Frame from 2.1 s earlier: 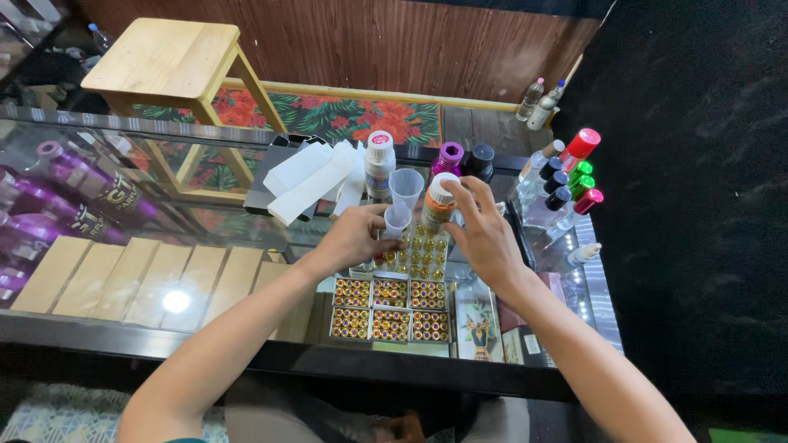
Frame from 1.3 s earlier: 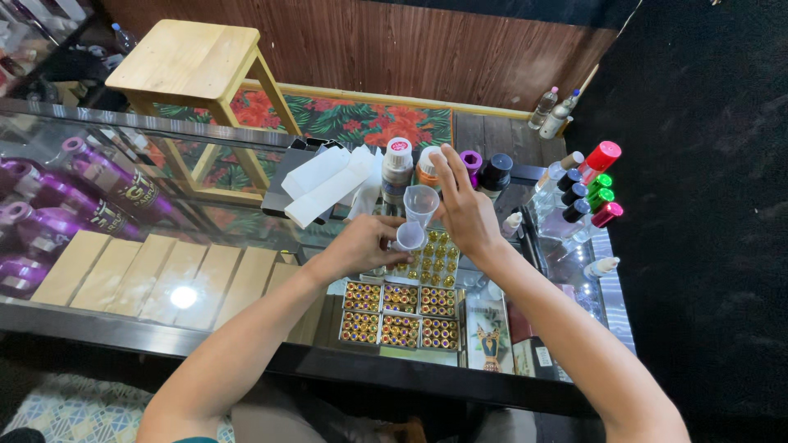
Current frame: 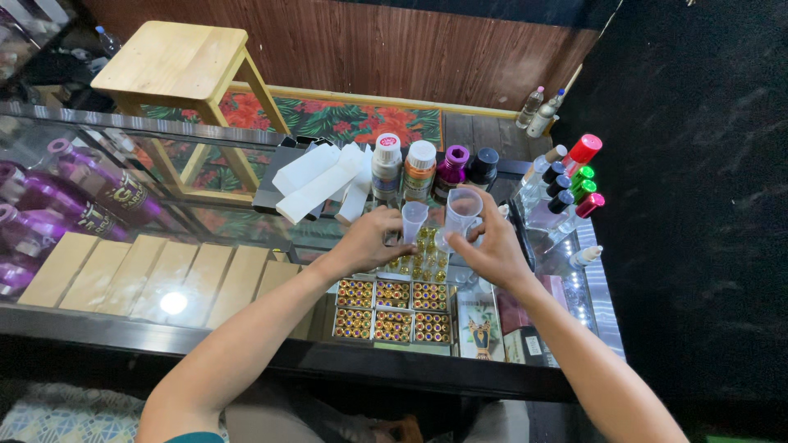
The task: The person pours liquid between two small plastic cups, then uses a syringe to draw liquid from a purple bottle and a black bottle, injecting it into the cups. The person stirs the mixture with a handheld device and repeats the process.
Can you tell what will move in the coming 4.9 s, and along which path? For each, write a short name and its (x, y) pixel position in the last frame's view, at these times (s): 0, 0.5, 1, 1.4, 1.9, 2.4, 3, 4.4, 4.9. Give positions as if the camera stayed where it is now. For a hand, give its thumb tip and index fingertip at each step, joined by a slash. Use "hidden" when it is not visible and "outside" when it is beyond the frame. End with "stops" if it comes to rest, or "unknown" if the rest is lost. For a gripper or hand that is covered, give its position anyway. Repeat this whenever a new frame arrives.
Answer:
left hand: (418, 251)/(408, 237) (418, 236)/(405, 206) (414, 226)/(407, 194) (412, 225)/(412, 198) (405, 225)/(408, 195) stops
right hand: (450, 233)/(459, 182) (446, 233)/(455, 195) (448, 233)/(466, 197) (452, 229)/(458, 194) (453, 230)/(452, 199) stops

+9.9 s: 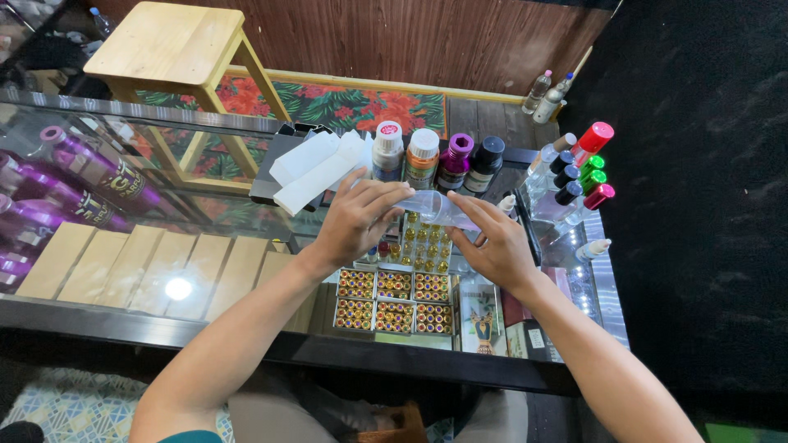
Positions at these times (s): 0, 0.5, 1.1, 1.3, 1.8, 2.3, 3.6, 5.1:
small clear measuring cup: (412, 202) (413, 201) (413, 202) (413, 202) (412, 202) (413, 201) (414, 202) (397, 188)
left hand: (402, 210)/(412, 192) (402, 210)/(412, 193) (402, 210)/(412, 192) (402, 209)/(411, 193) (402, 210)/(412, 192) (403, 210)/(412, 192) (402, 209)/(413, 194) (400, 200)/(395, 170)
right hand: (452, 229)/(449, 197) (452, 229)/(450, 197) (451, 229)/(450, 198) (451, 229)/(448, 197) (452, 230)/(449, 197) (452, 228)/(449, 195) (451, 228)/(448, 195) (450, 223)/(469, 191)

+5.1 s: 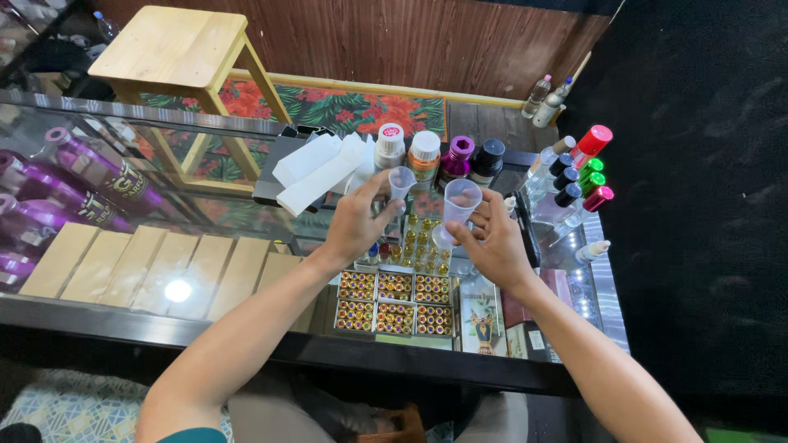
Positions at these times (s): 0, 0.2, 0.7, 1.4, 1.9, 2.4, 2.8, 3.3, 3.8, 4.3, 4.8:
large clear measuring cup: (457, 209) (454, 212) (448, 212) (446, 212) (445, 214) (438, 221) (435, 222) (435, 221) (434, 219) (432, 218) (406, 220)
black handheld electric mixer: (528, 234) (528, 234) (528, 234) hidden hidden hidden hidden hidden (513, 208) (502, 208) (511, 197)
small white dropper bottle: (508, 206) (508, 206) (508, 206) (508, 206) (508, 206) (493, 199) stops
left hand: (401, 201)/(396, 171) (402, 202)/(396, 174) (396, 221)/(391, 222) (429, 248)/(427, 200) (432, 252)/(435, 196) (437, 249)/(438, 197) (436, 244)/(440, 215) (435, 240)/(438, 221) (431, 242)/(438, 209) (430, 239)/(437, 205) (399, 238)/(414, 226)
right hand: (451, 225)/(470, 192) (447, 229)/(466, 191) (451, 236)/(456, 195) (513, 206)/(525, 176) (506, 222)/(516, 188) (498, 208)/(513, 186) (505, 224)/(518, 216) (501, 224)/(513, 213) (506, 214)/(518, 198) (516, 195)/(505, 186) (536, 184)/(514, 174)

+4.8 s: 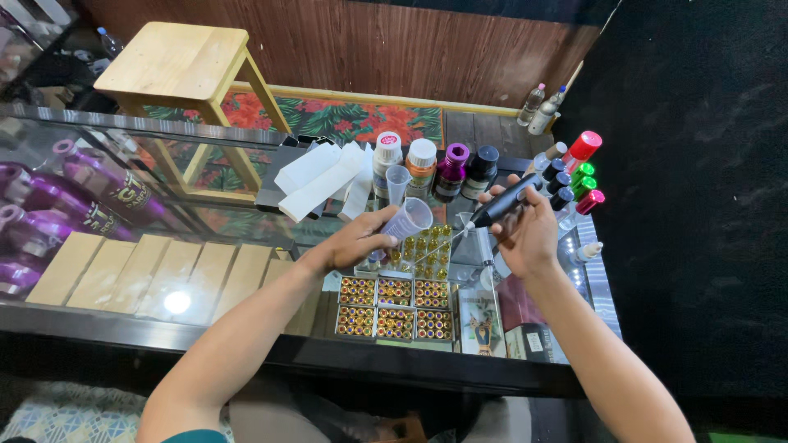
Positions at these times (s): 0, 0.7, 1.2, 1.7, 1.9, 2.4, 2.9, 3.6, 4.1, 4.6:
black handheld electric mixer: (506, 201) (539, 177) (503, 196) (492, 199) stops
left hand: (399, 241)/(413, 229) (387, 247)/(401, 242) (397, 244)/(400, 248) stops
right hand: (530, 188)/(509, 179) (574, 169)/(556, 152) (535, 186)/(520, 169) (521, 185)/(513, 170) (514, 186)/(513, 169) (504, 188)/(512, 167) (500, 190)/(512, 169) (521, 188)/(489, 179) (528, 187)/(486, 184) (526, 186)/(494, 180)

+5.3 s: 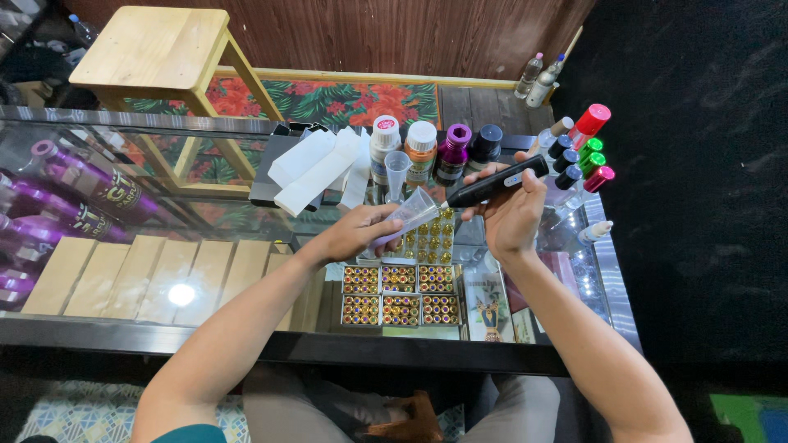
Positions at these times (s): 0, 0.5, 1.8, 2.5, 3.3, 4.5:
large clear measuring cup: (408, 217) (408, 217) (406, 219) (408, 216) (401, 211) (403, 200)
black handheld electric mixer: (496, 182) (496, 183) (506, 180) (512, 177) (564, 162) hidden
left hand: (403, 223)/(403, 238) (404, 221)/(401, 240) (402, 223)/(402, 238) (401, 222)/(407, 232) (401, 228)/(412, 204) (400, 226)/(391, 217)
right hand: (532, 171)/(515, 156) (532, 172)/(517, 157) (541, 169)/(526, 155) (549, 166)/(534, 153) (592, 132)/(592, 125) (504, 193)/(524, 175)

